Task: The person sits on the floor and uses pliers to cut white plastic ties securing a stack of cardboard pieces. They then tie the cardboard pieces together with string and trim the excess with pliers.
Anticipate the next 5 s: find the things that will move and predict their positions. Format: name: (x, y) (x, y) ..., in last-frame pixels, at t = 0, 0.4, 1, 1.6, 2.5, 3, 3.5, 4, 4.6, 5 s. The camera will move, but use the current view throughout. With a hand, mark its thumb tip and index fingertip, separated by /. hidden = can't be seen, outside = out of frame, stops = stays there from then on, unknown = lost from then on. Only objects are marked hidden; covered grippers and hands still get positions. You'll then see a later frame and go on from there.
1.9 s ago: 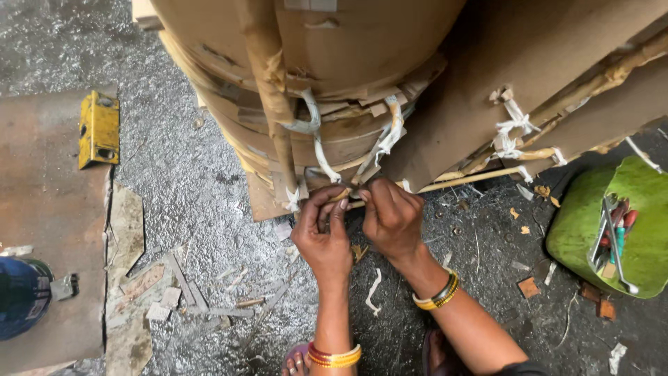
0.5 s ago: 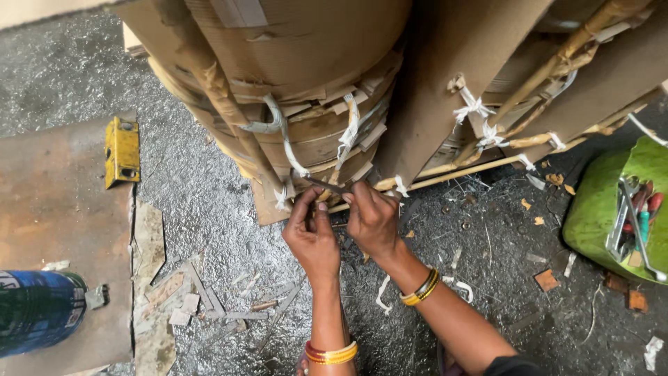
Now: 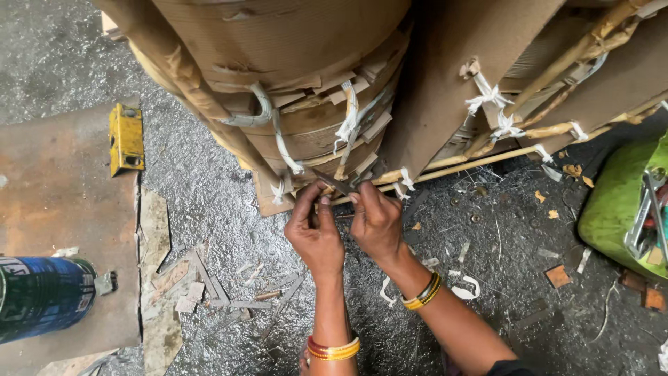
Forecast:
flat metal blade: (336, 184) (337, 187) (331, 190) (341, 191) (338, 193) (333, 169) (329, 181) (332, 181) (329, 188) (367, 227)
left hand: (325, 199)/(320, 184) (323, 199)/(318, 180) (322, 209)/(316, 181) (323, 218)/(314, 181) (319, 213)/(309, 192) (309, 218)/(299, 195) (317, 217)/(307, 191) (316, 214)/(307, 186) (314, 217)/(303, 189) (326, 202)/(319, 186)
right hand: (355, 188)/(360, 196) (356, 187)/(358, 190) (352, 192)/(355, 194) (355, 193)/(357, 202) (351, 194)/(354, 199) (336, 189)/(346, 194) (342, 189)/(348, 195) (344, 187)/(350, 197) (330, 192)/(348, 193) (347, 226)/(359, 224)

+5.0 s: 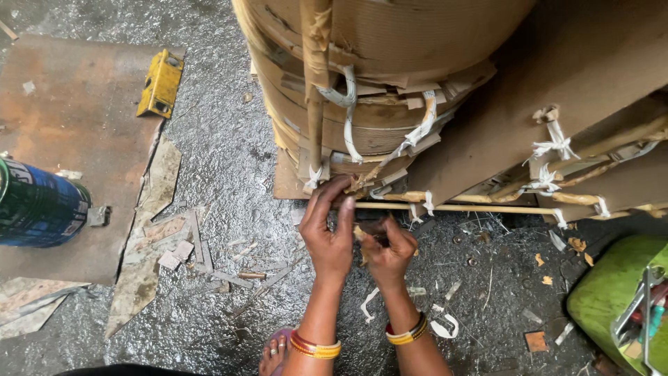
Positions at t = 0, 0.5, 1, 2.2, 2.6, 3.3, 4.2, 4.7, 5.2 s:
flat metal blade: (376, 234) (397, 183) (390, 200) (375, 210) (394, 203) (411, 197) (414, 199) (418, 214) (401, 214)
left hand: (350, 199)/(347, 181) (350, 188)/(348, 180) (349, 185)/(344, 181) (344, 187)/(348, 181) (345, 191)/(350, 174) (344, 197)/(344, 189) (364, 246)/(351, 253) (345, 202)/(343, 188) (359, 195)/(361, 189)
right hand: (358, 228)/(368, 230) (366, 190)/(370, 184) (365, 191)/(370, 187) (371, 192)/(376, 178) (370, 187)/(376, 183) (368, 202)/(364, 195) (361, 205)/(373, 190) (374, 192)/(374, 188) (390, 180)/(392, 178)

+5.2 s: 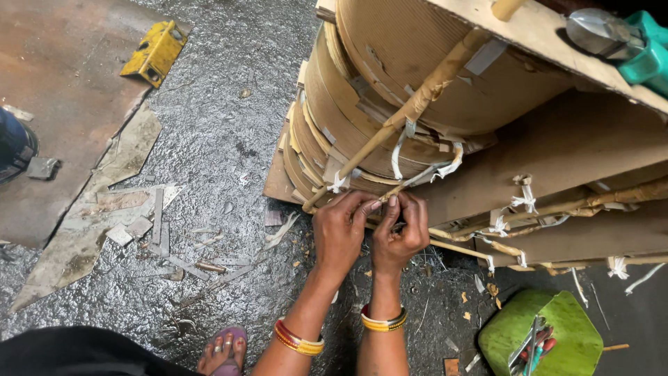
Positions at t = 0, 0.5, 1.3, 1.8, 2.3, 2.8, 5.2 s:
flat metal blade: (401, 225) (416, 223) (403, 215) (397, 218) (385, 220) hidden hidden
teal-handled needle-nose pliers: (535, 354) (535, 354) (535, 354) (535, 354) (535, 354) (535, 354) (509, 319)
left hand: (372, 203)/(373, 198) (354, 203)/(357, 192) (341, 206)/(346, 199) (337, 206)/(340, 195) (320, 211)/(318, 204) (343, 201)/(347, 190) unknown
right hand: (398, 195)/(399, 194) (393, 195)/(389, 198) (373, 196)/(373, 206) (357, 207)/(358, 204) (350, 205)/(352, 203) (353, 203)/(353, 201) (514, 321)/(518, 330)

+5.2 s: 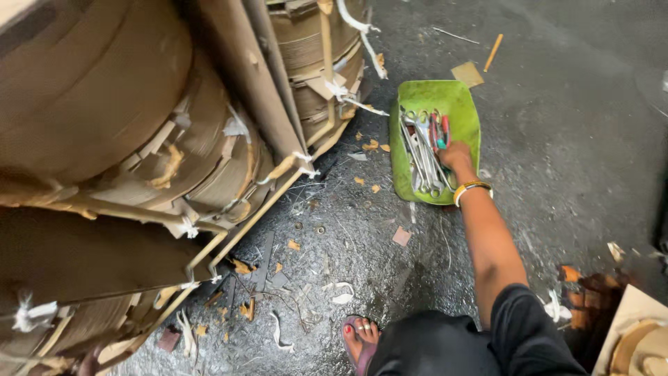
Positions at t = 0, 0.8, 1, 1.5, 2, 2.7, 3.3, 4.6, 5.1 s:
teal-handled needle-nose pliers: (441, 143) (305, 248) (233, 296) (195, 313) (195, 311) (188, 318) (219, 286) (197, 275) (204, 293)
right hand: (437, 148)/(448, 148) (290, 277)/(286, 280) (208, 341)/(195, 334) (158, 355)/(145, 359) (159, 357)/(145, 364) (144, 347)/(136, 374) (181, 328)/(195, 314) (161, 301)/(161, 284) (166, 349)/(177, 356)

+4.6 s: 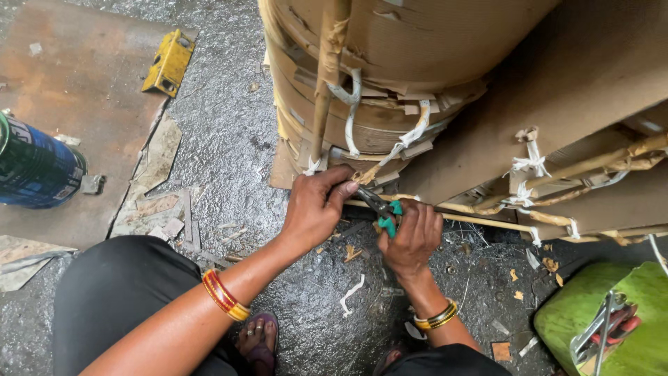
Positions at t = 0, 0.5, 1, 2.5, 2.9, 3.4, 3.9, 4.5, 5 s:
teal-handled needle-nose pliers: (384, 212) (392, 233) (397, 227) (379, 235) (371, 237) (371, 236) (363, 227) (414, 211) (421, 220)
right hand: (383, 211)/(398, 202) (393, 253)/(377, 260) (398, 246)/(384, 257) (373, 251)/(366, 261) (368, 253)/(356, 263) (369, 251)/(360, 262) (359, 236)/(352, 253) (421, 218)/(438, 215) (414, 229)/(419, 223)

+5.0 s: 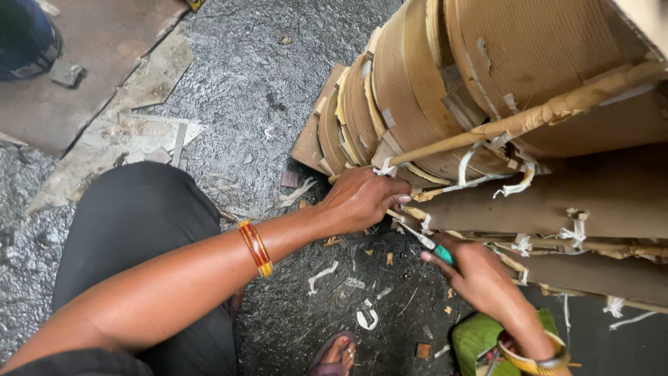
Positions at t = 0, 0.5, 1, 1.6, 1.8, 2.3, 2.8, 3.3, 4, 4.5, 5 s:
teal-handled needle-nose pliers: (435, 248) (371, 233) (368, 234) (398, 233) (426, 231) (440, 218) (378, 232) (363, 226) (415, 238) (443, 230) (380, 230)
left hand: (398, 197)/(407, 194) (400, 205)/(402, 202) (400, 206)/(402, 203) (387, 200)/(403, 197) (395, 196)/(410, 193) (407, 196)/(416, 194) (396, 200)/(407, 198) (383, 200)/(404, 198) (392, 195)/(411, 199) (388, 193)/(417, 199) (379, 199)/(409, 202)
right hand: (430, 253)/(430, 248) (370, 242)/(338, 242) (370, 241)/(334, 228) (384, 251)/(383, 253) (416, 253)/(429, 259) (451, 237)/(459, 241) (373, 239)/(353, 232) (366, 234)/(349, 205) (400, 254)/(401, 261) (454, 250)/(460, 256) (373, 235)/(357, 232)

